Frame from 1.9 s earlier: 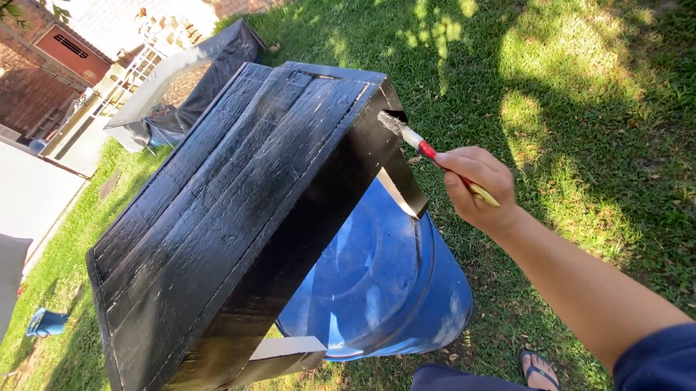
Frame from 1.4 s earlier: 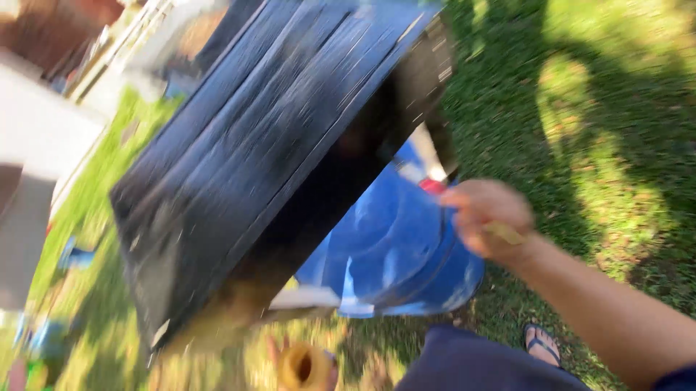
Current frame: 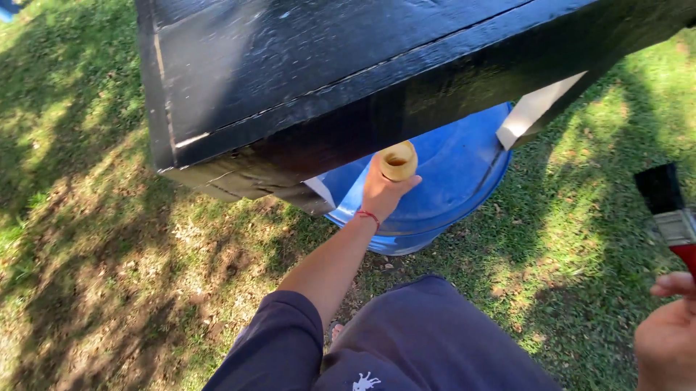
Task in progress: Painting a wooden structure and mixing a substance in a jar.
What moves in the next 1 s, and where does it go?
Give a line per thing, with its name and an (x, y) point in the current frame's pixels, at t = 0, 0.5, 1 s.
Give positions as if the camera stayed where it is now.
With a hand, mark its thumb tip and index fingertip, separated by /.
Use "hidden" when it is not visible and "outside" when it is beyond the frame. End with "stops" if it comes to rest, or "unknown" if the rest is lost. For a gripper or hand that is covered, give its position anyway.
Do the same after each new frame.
paintbrush with red and yellow handle: (679, 234) outside (479, 190)
small yellowish open jar: (398, 162) (413, 160) (413, 160)
left hand: (419, 177)/(397, 152) (340, 224)/(328, 225) (333, 201)/(327, 189)
right hand: outside/(685, 271) (695, 171)/(681, 166) (508, 225)/(490, 205)

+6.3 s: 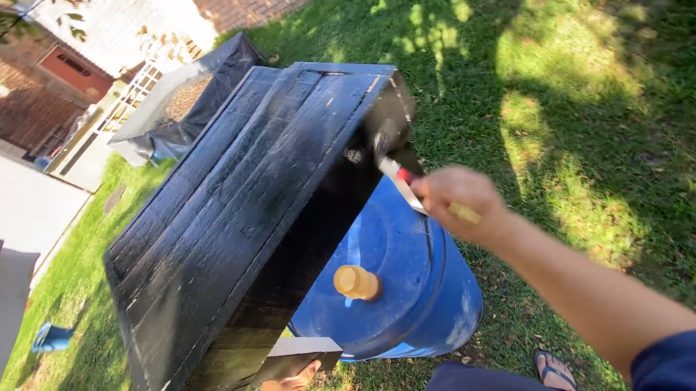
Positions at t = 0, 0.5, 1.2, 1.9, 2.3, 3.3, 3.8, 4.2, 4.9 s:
paintbrush with red and yellow handle: (407, 177) (351, 273) (303, 335) (342, 284) (369, 247) outside (365, 263) (420, 214) (372, 254)
left hand: (319, 390)/(293, 384) (320, 358)/(313, 360) (316, 364)/(312, 367) (322, 366)/(298, 382) (327, 367)/(307, 369) (326, 373)/(308, 359) (323, 366)/outside (320, 366)/outside (323, 363)/outside
right hand: (421, 201)/(416, 197) (364, 287)/(351, 283) (328, 352)/(310, 352) (356, 300)/(342, 289) (378, 261)/(368, 258) outside (379, 270)/(364, 271) (427, 230)/(418, 236) (388, 263)/(375, 263)

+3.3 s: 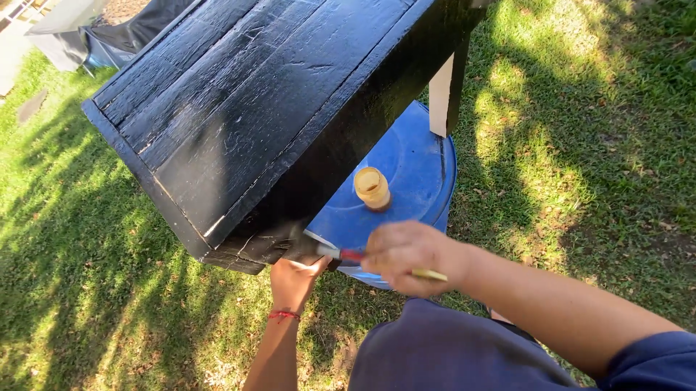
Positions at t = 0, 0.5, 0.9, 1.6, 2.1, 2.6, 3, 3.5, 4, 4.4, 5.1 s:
paintbrush with red and yellow handle: (353, 256) (435, 130) (498, 88) (434, 130) (455, 112) (456, 153) (435, 134) (437, 115) (473, 84) (550, 15) (479, 79)
left hand: (325, 276)/(306, 263) (331, 264)/(306, 291) (331, 262)/(306, 287) (328, 263)/(305, 284) (331, 259)/(316, 280) (335, 255)/(315, 278) (331, 256)/(320, 279) (330, 258)/(319, 284) (308, 263)/(312, 270) (322, 263)/(311, 252) (331, 260)/(319, 258)
right hand: (382, 273)/(362, 275) (449, 138)/(432, 139) (500, 107)/(490, 112) (449, 141)/(436, 138) (465, 129)/(461, 154) (475, 179)/(465, 165) (452, 142)/(443, 137) (452, 125)/(459, 153) (485, 97)/(477, 102) (536, 50)/(531, 46) (480, 113)/(489, 113)

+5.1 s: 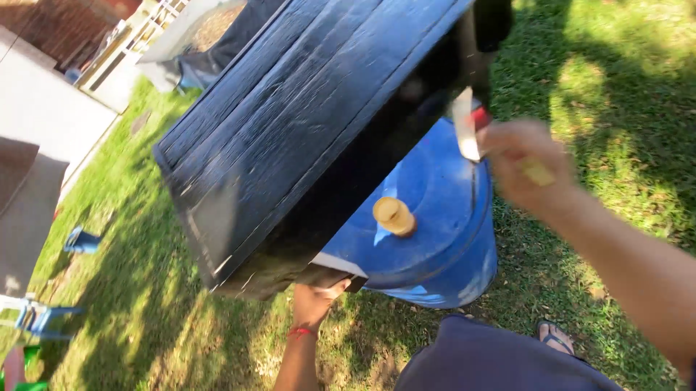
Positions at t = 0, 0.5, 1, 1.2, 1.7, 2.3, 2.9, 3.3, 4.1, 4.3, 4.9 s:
paintbrush with red and yellow handle: (482, 119) (315, 294) (391, 225) (359, 243) (335, 291) (301, 349) (424, 308) (338, 342) (329, 318) (350, 265) (316, 308)
left hand: (348, 281)/(339, 278) (352, 289)/(327, 278) (344, 288)/(334, 280) (346, 288)/(335, 280) (347, 287)/(337, 281) (343, 283)/(329, 290) (334, 285)/(324, 277) (330, 289)/(315, 274) (341, 288)/(326, 290) (333, 288)/(324, 287) (338, 292)/(310, 284)
right hand: (484, 153)/(493, 154) (333, 321)/(320, 314) (403, 252)/(390, 234) (378, 269)/(366, 254) (359, 295)/(345, 289) (317, 385)/(307, 378) (431, 358)/(441, 366) (345, 351)/(340, 333) (340, 317)/(338, 310) (358, 277)/(362, 268) (319, 323)/(332, 321)

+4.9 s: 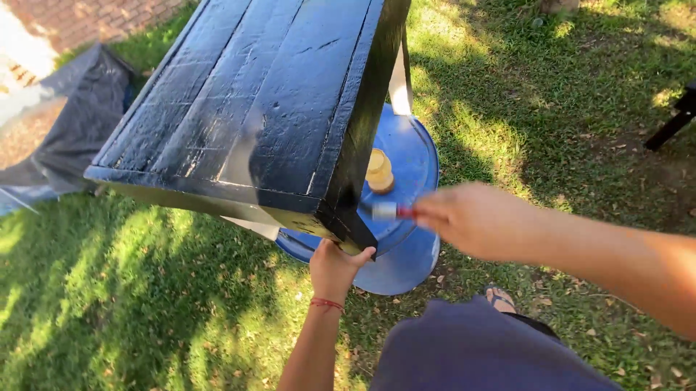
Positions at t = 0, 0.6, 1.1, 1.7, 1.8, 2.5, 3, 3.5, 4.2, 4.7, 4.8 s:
paintbrush with red and yellow handle: (405, 212) (456, 48) (371, 228) (393, 100) (394, 97) (403, 56) (394, 78) (397, 85) (397, 192) (389, 148) (408, 227)
left hand: (374, 249)/(342, 261) (373, 250)/(338, 261) (365, 252)/(341, 249) (369, 249)/(341, 248) (369, 249)/(341, 246) (369, 251)/(334, 241) (371, 253)/(332, 260) (370, 253)/(342, 257) (362, 257)/(333, 280) (366, 257)/(345, 278) (367, 260)/(342, 274)
right hand: (421, 213)/(423, 217) (456, 63)/(458, 84) (394, 245)/(407, 241) (407, 106)/(425, 125) (408, 98)/(419, 116) (417, 54)/(437, 76) (399, 89)/(409, 102) (404, 95)/(416, 110) (431, 188)/(437, 203) (427, 157)/(423, 160) (431, 216)/(445, 220)

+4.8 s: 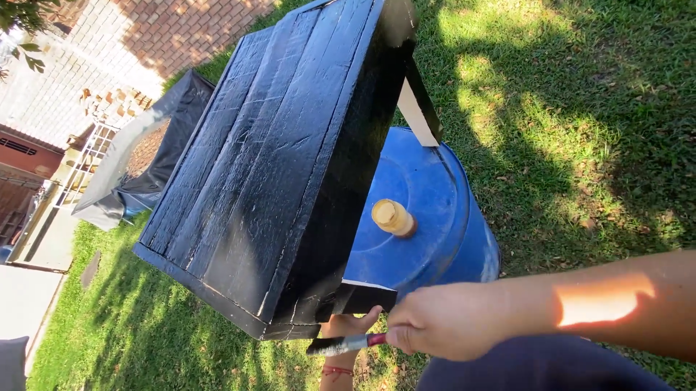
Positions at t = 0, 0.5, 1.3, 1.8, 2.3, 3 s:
paintbrush with red and yellow handle: (375, 339) (414, 126) (421, 183) (418, 166) (454, 110) (460, 126)
left hand: (382, 316)/(356, 327) (381, 309)/(350, 334) (381, 310)/(362, 320) (381, 309)/(356, 301) (381, 310)/(355, 323) (371, 338)/(385, 311)
right hand: (403, 327)/(418, 333) (425, 132)/(438, 159) (432, 190)/(451, 218) (432, 176)/(453, 209) (471, 142)/(475, 163) (480, 163)/(474, 162)

